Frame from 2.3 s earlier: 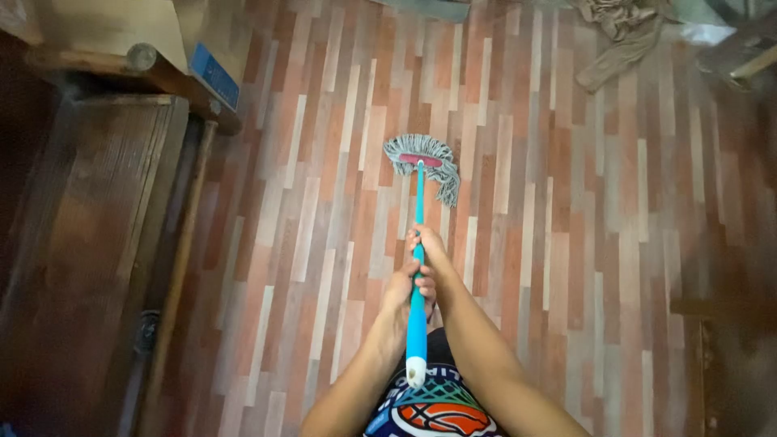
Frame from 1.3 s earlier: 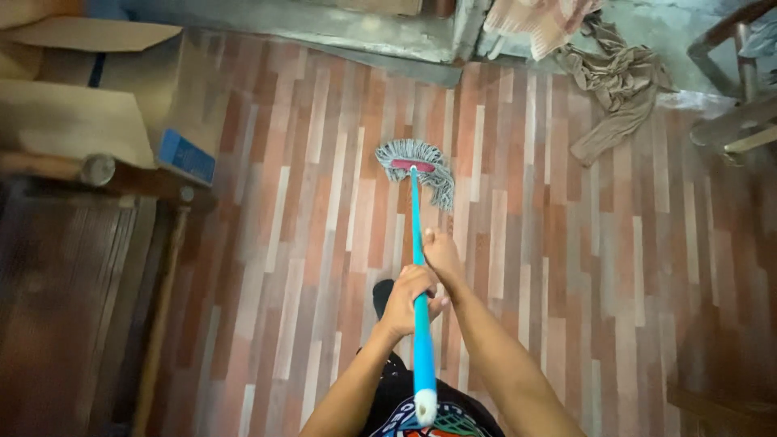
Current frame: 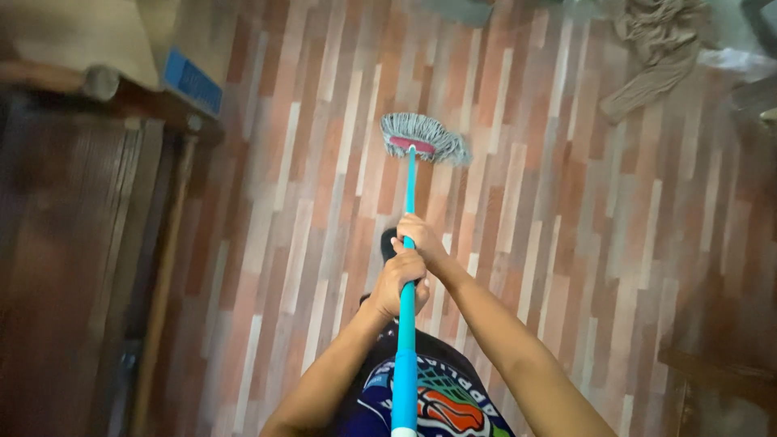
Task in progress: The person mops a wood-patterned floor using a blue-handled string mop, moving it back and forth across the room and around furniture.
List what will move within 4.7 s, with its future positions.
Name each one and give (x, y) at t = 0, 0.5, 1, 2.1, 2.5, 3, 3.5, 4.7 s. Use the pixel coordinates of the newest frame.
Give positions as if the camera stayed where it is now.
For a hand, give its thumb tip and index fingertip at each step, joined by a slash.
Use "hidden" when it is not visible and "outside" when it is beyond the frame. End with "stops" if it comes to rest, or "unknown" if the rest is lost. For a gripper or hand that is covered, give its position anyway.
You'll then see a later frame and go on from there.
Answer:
blue-handled string mop: (410, 204) (377, 292) (306, 387) outside outside outside outside outside
left hand: (429, 278)/(416, 287) (399, 381)/(388, 383) outside outside outside outside outside outside
right hand: (388, 241)/(404, 244) (360, 320)/(374, 324) (289, 412)/(307, 411) outside outside outside outside outside

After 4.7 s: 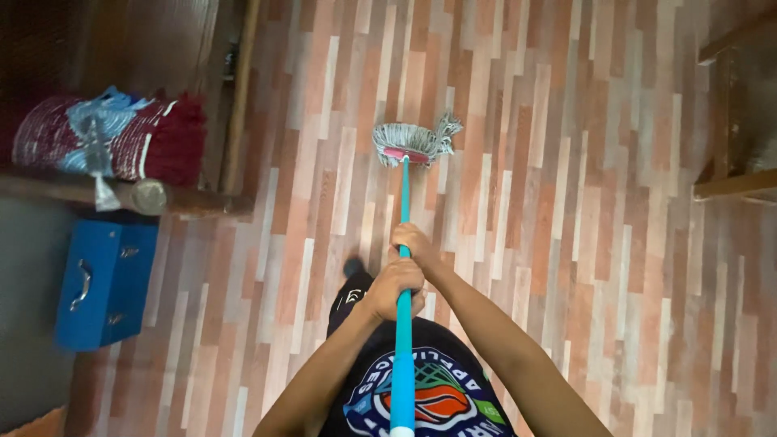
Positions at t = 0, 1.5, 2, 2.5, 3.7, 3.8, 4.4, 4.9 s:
blue-handled string mop: (404, 211) (342, 391) outside outside outside outside outside outside
left hand: (425, 293)/(409, 297) outside outside outside outside outside outside outside
right hand: (392, 266)/(397, 249) (331, 412)/(346, 402) outside outside outside outside outside outside

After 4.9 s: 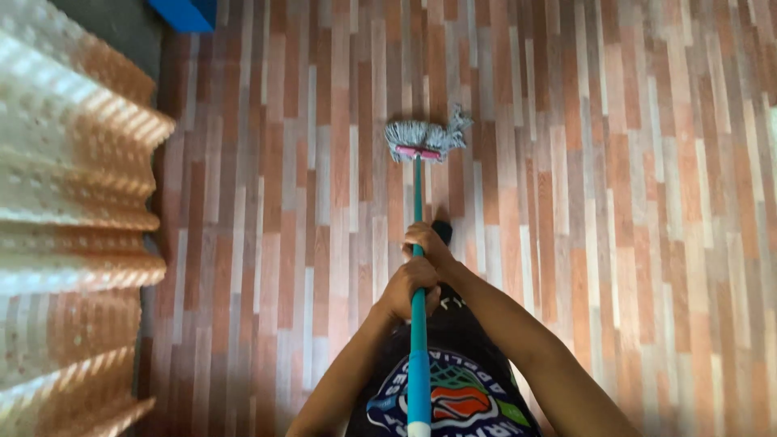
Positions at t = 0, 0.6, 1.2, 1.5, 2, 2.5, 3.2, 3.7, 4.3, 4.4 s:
blue-handled string mop: (418, 210) (429, 292) (547, 382) (563, 427) outside outside outside outside outside outside
left hand: (442, 287)/(422, 297) (452, 386)/(437, 389) outside outside outside outside outside outside outside outside
right hand: (398, 247)/(412, 252) (408, 329)/(423, 326) (503, 393)/(508, 393) (518, 425)/(526, 436) outside outside outside outside outside outside

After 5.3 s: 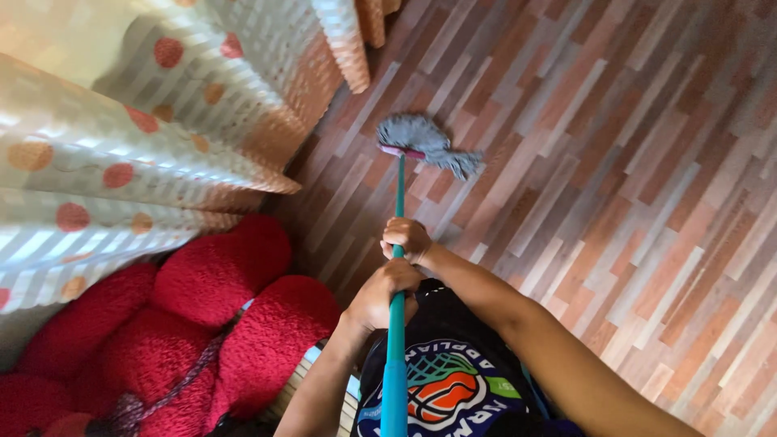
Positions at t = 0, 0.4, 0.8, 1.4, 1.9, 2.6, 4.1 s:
blue-handled string mop: (399, 206) (375, 164) (414, 166) (469, 251) (397, 179) (409, 185) (453, 75)
left hand: (415, 300)/(404, 302) (394, 237)/(381, 241) (410, 247)/(394, 243) (409, 307)/(399, 292) (356, 258)/(342, 243) (360, 262)/(352, 261) (369, 159)/(354, 154)
right hand: (379, 239)/(393, 246) (358, 210)/(370, 214) (383, 199)/(395, 209) (435, 256)/(438, 266) (378, 200)/(388, 217) (381, 201)/(389, 218) (410, 105)/(417, 127)

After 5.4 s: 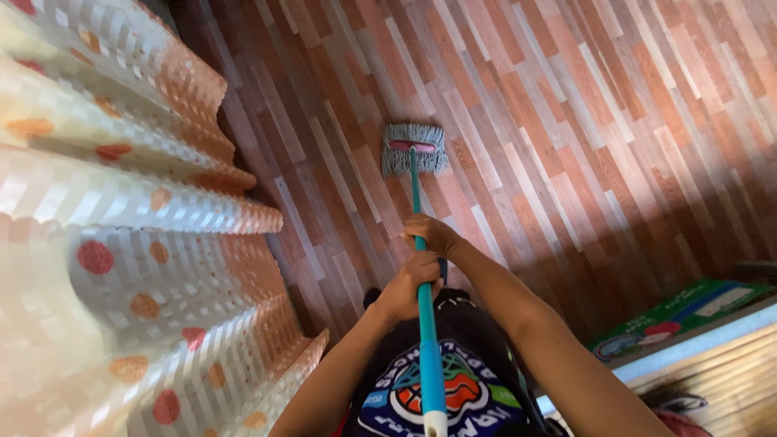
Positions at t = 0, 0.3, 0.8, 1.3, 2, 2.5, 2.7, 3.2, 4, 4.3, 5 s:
blue-handled string mop: (416, 203) (419, 186) (433, 125) (417, 41) outside outside outside outside outside outside outside
left hand: (443, 278)/(429, 288) (445, 260)/(435, 271) (467, 186)/(462, 198) (457, 99)/(453, 110) outside outside outside outside outside outside outside
right hand: (401, 233)/(415, 239) (402, 223)/(415, 225) (415, 174)/(428, 173) (407, 91)/(401, 68) (391, 6)/(398, 16) outside outside outside outside outside outside

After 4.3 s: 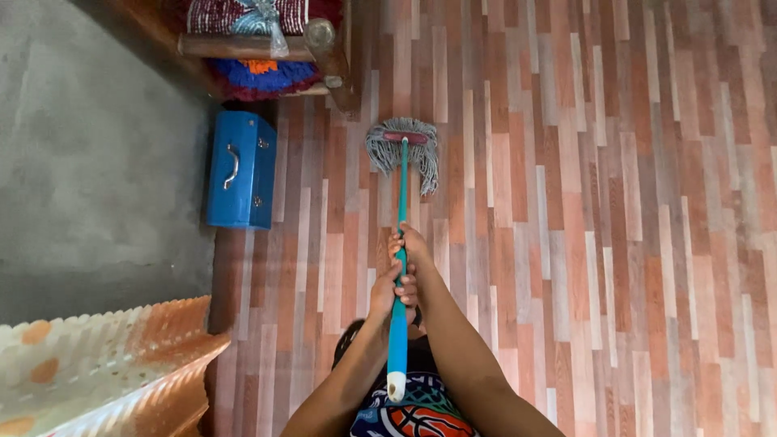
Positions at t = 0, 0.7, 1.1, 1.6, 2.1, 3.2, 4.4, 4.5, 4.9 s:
blue-handled string mop: (402, 210) (402, 91) (407, 33) outside outside outside outside outside outside
left hand: (401, 261)/(415, 264) (396, 127)/(409, 125) (401, 58)/(413, 55) outside outside outside outside outside outside
right hand: (399, 223)/(393, 231) (398, 109)/(395, 122) (405, 61)/(400, 74) outside outside outside outside outside outside

